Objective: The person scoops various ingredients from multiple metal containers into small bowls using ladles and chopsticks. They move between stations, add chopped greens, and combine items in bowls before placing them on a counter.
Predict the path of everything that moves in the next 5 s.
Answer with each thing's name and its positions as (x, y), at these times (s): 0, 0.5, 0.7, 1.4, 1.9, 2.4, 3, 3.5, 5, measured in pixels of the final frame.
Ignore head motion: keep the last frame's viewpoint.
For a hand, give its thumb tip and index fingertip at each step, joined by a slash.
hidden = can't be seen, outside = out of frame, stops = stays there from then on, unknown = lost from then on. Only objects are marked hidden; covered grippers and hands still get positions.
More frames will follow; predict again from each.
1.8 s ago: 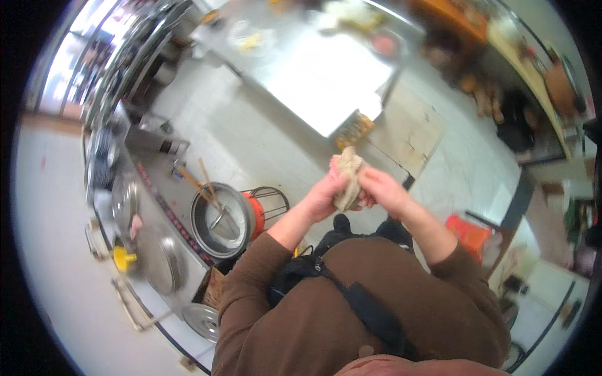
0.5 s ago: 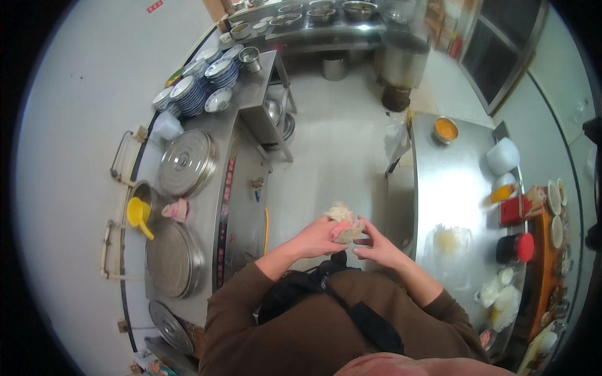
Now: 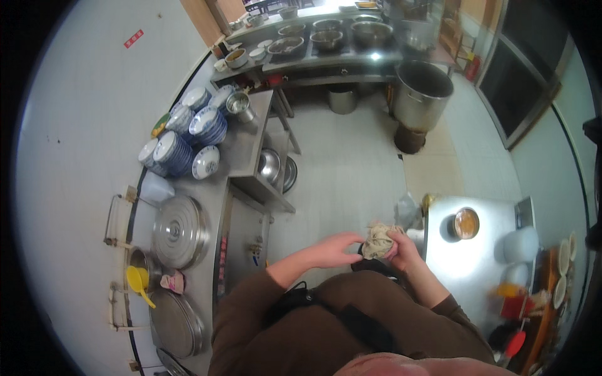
beige and pink cleaning cloth: (378, 242) (369, 149) (383, 149) (358, 98) (288, 59) (273, 53) (257, 51) (263, 31) (248, 50)
steel cup with scallion scraps and spoon: (239, 105) (239, 105) (239, 105) (237, 111) (235, 100) (238, 61) (231, 74) (221, 84) (219, 80)
left hand: (356, 258)/(360, 241) (270, 203)/(272, 206) (258, 156)/(260, 160) (231, 132)/(232, 135) (229, 122)/(230, 124) (236, 78)/(236, 80) (228, 88)/(228, 90) (218, 96)/(219, 98) (216, 92)/(217, 94)
right hand: (388, 230)/(381, 227) (374, 140)/(372, 145) (385, 136)/(383, 141) (353, 94)/(355, 99) (285, 58)/(290, 64) (273, 52)/(273, 56) (255, 51)/(255, 55) (264, 27)/(266, 29) (247, 52)/(246, 51)

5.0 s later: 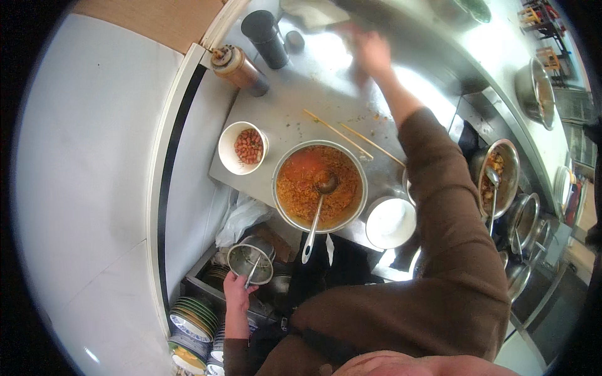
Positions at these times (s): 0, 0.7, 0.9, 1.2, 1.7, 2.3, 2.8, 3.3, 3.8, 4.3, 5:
beige and pink cleaning cloth: (357, 55) (310, 105) (365, 75) (361, 112) (377, 116) (387, 124) (387, 124) (367, 110) (376, 117) (376, 117) (374, 109)
steel cup with scallion scraps and spoon: (251, 262) (262, 257) (260, 257) (265, 244) (268, 238) (270, 239) (272, 242) (278, 233) (283, 229) (279, 223) (274, 224)
steel pot of orange sauce with ladle: (320, 186) (320, 186) (320, 186) (320, 186) (320, 186) (323, 176) (386, 53) (387, 67) stops
pair of wooden chopsticks: (355, 139) (355, 139) (355, 139) (355, 139) (355, 139) (355, 139) (355, 139) (355, 139) (339, 148) (284, 219) (280, 247)
left hand: (244, 273)/(245, 268) (253, 269)/(254, 264) (251, 269)/(252, 263) (255, 256)/(256, 250) (256, 249)/(258, 242) (257, 249)/(259, 244) (260, 253)/(262, 248) (266, 246)/(268, 240) (272, 241)/(274, 237) (269, 236)/(271, 233) (270, 241)/(271, 237)
right hand: (348, 52)/(347, 43) (332, 101)/(324, 98) (374, 83)/(369, 79) (379, 117)/(367, 109) (381, 119)/(384, 104) (361, 159)/(366, 160) (396, 70)/(398, 76) (366, 134)/(364, 119) (362, 161)/(363, 156) (319, 216)/(319, 210) (372, 107)/(376, 89)

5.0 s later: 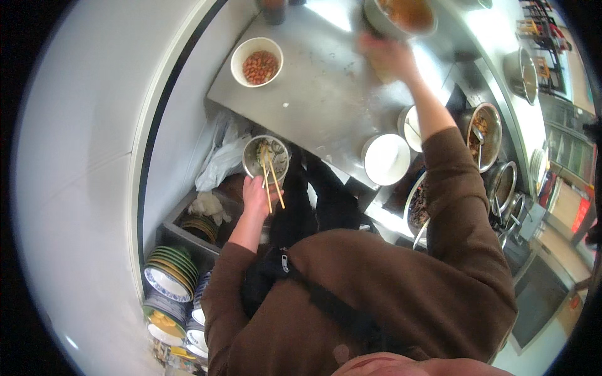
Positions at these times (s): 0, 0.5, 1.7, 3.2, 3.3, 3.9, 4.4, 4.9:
beige and pink cleaning cloth: (378, 56) (358, 47) (285, 142) (331, 120) (306, 146) (416, 70) (309, 166) (379, 195)
steel cup with scallion scraps and spoon: (266, 158) (269, 158) (271, 153) (294, 165) (292, 166) (282, 168) (261, 165) (261, 169)
pair of wooden chopsticks: (272, 182) (271, 176) (278, 183) (285, 179) (284, 181) (273, 182) (256, 178) (263, 190)
left hand: (261, 176)/(261, 172) (262, 172)/(262, 167) (273, 162)/(273, 162) (280, 172)/(280, 172) (281, 172)/(280, 172) (267, 178)/(268, 177) (249, 173)/(249, 171) (253, 182)/(252, 178)
right hand: (377, 54)/(382, 40) (360, 43)/(355, 31) (287, 156)/(272, 145) (337, 130)/(345, 116) (314, 155)/(319, 140) (403, 65)/(410, 55) (307, 180)/(300, 167) (377, 183)/(391, 168)

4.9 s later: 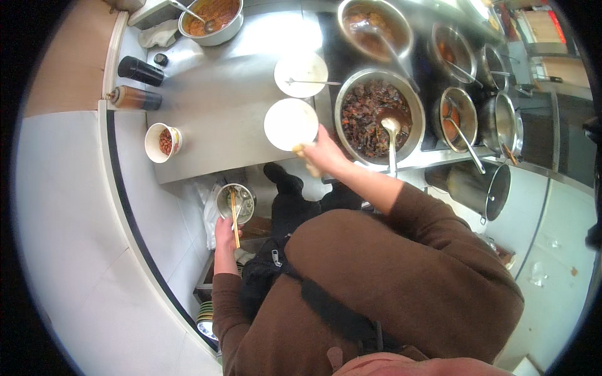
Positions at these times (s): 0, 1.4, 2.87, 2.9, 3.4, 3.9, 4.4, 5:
beige and pink cleaning cloth: (309, 158) (298, 162) (326, 168) (329, 174) (350, 277) (350, 272) (350, 272) hidden
steel cup with scallion scraps and spoon: (235, 203) (296, 176) (381, 304) (380, 309) (342, 312) (351, 323) hidden hidden
pair of wooden chopsticks: (234, 218) (299, 196) (407, 318) (405, 320) (362, 319) (358, 318) hidden hidden
white bowl of white seasoning: (291, 124) (291, 124) (291, 124) (291, 124) (291, 124) (291, 124) (291, 124) (264, 121)
left hand: (231, 217)/(231, 214) (292, 186)/(292, 187) (397, 313)/(393, 312) (395, 315)/(391, 315) (354, 315)/(353, 312) (354, 344)/(350, 343) (336, 277)/(328, 273) (246, 135)/(235, 133)
right hand: (303, 149)/(314, 126) (306, 161)/(302, 148) (324, 181)/(317, 175) (328, 189)/(320, 184) (360, 280)/(349, 279) (390, 237)/(381, 232) (404, 170)/(389, 165) (309, 91)/(292, 78)

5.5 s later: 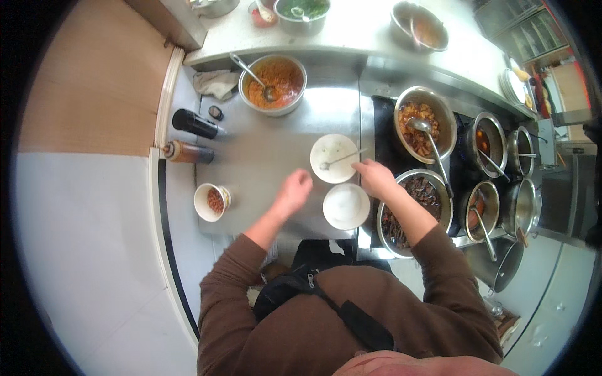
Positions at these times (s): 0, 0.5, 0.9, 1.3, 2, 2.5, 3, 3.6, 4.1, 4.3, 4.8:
steel bowl of chopped scallions with white spoon: (302, 13) (302, 11) (290, 98) (283, 186) (294, 188) stops
tall steel container of leafy greens: hidden outside outside hidden hidden (338, 52) (370, 236) (399, 284) (366, 342) outside outside
left hand: (310, 177)/(308, 172) (302, 29)/(292, 24) (275, 140)/(272, 128) (278, 219)/(276, 209) (287, 221)/(284, 205) (275, 226)/(267, 204) (341, 233)/(337, 210) (387, 296)/(377, 278) (362, 364)/(358, 353) outside outside
right hand: (364, 175)/(355, 165) (380, 195)/(374, 185) (379, 115)/(373, 106) (302, 11)/(297, 1) outside (368, 85)/(365, 72) (400, 250)/(403, 239) (437, 282)/(431, 277) (402, 297)/(392, 293) (388, 321)/(377, 320) (393, 320)/(383, 320)

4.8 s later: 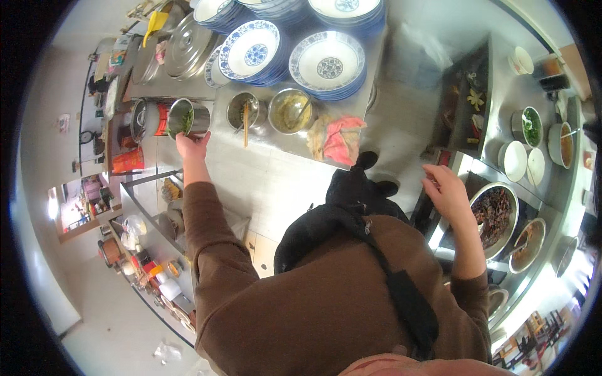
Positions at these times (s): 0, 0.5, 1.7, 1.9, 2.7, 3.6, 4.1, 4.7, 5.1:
beige and pink cleaning cloth: (336, 139) (336, 139) (374, 132) (478, 137) (576, 215) (572, 220) (573, 223) (575, 212) (581, 184)
tall steel container of leafy greens: (189, 119) (202, 112) hidden hidden hidden hidden hidden hidden hidden
small steel cup of dark sauce: (585, 198) (585, 198) (585, 198) (585, 198) (585, 198) (584, 198) (583, 198) (584, 125) (584, 141)
left hand: (183, 131)/(188, 124) (197, 126)/(203, 121) (371, 121)/(374, 114) (468, 129)/(471, 121) (532, 83)/(537, 85) (586, 194)/(589, 193) (586, 194)/(587, 191) (584, 122)/(585, 121) (584, 137)/(585, 136)
right hand: (427, 181)/(427, 168) (430, 192)/(433, 179) (466, 205)/(472, 187) (504, 197)/(515, 180) (577, 212)/(575, 215) (572, 213)/(570, 215) (573, 216)/(573, 219) (580, 208)/(581, 208) (577, 191)/(578, 184)

